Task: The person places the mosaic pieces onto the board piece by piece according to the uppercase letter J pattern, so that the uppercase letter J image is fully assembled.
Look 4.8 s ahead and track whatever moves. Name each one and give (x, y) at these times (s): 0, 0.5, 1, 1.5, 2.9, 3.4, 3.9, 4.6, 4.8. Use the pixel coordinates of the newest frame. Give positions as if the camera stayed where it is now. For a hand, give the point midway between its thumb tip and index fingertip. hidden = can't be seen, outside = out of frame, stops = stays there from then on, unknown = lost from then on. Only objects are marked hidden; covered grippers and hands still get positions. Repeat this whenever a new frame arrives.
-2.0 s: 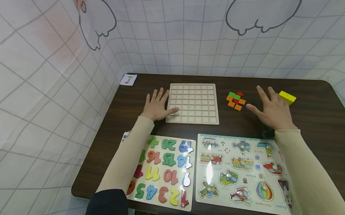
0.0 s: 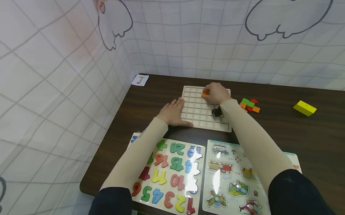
orange square mosaic tile: (256, 109) (256, 109) (256, 109) hidden (259, 106) (249, 101) (228, 97) (213, 97) (212, 97)
right hand: (203, 95) (197, 95) (198, 95) (223, 99) (256, 107) (246, 102) (226, 98) (211, 97) (210, 97)

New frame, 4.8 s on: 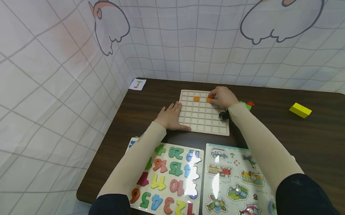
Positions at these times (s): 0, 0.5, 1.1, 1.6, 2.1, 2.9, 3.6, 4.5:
green square mosaic tile: (242, 103) (242, 103) (242, 103) (242, 103) (240, 103) (239, 102) (218, 98) (203, 99)
right hand: (207, 100) (215, 100) (237, 102) (240, 104) (237, 103) (235, 103) (214, 98) (199, 100)

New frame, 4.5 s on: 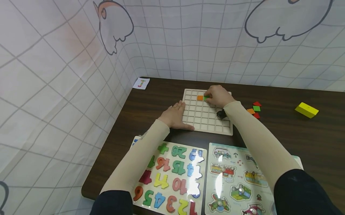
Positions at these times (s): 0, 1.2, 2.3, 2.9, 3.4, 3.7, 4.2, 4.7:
orange square mosaic tile: (251, 111) hidden (252, 112) (242, 105) (217, 101) (209, 102) (206, 103) (206, 103)
right hand: (203, 99) (218, 99) (248, 112) (239, 105) (213, 103) (206, 104) (203, 105) (220, 104)

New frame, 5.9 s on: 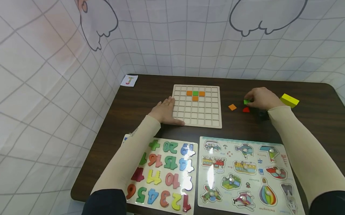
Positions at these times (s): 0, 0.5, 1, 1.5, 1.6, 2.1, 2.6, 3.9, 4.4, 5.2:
orange square mosaic tile: (232, 107) (232, 107) (232, 107) (232, 107) (232, 107) (233, 107) (233, 108) (202, 106) (195, 109) (195, 109)
green square mosaic tile: (246, 102) (223, 99) (201, 102) (194, 104) stops
right hand: (242, 102) (220, 100) (199, 102) (192, 105) (192, 105) (209, 100) (227, 108) (199, 107) (192, 110) (229, 108)

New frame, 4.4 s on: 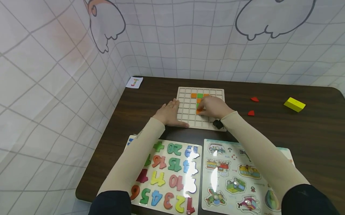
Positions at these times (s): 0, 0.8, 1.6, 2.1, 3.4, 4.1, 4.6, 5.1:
red quarter-circle mosaic tile: (251, 113) hidden (255, 110) (239, 108) (215, 111) (200, 116) stops
right hand: (197, 112) (233, 111) (250, 111) (235, 110) (212, 113) (197, 118) stops

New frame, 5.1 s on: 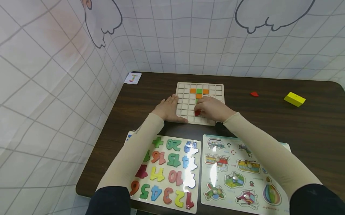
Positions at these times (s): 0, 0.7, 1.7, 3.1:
red quarter-circle mosaic tile: (254, 94) hidden (255, 96) (190, 112)
right hand: (196, 113) (234, 97) (251, 97) (189, 114)

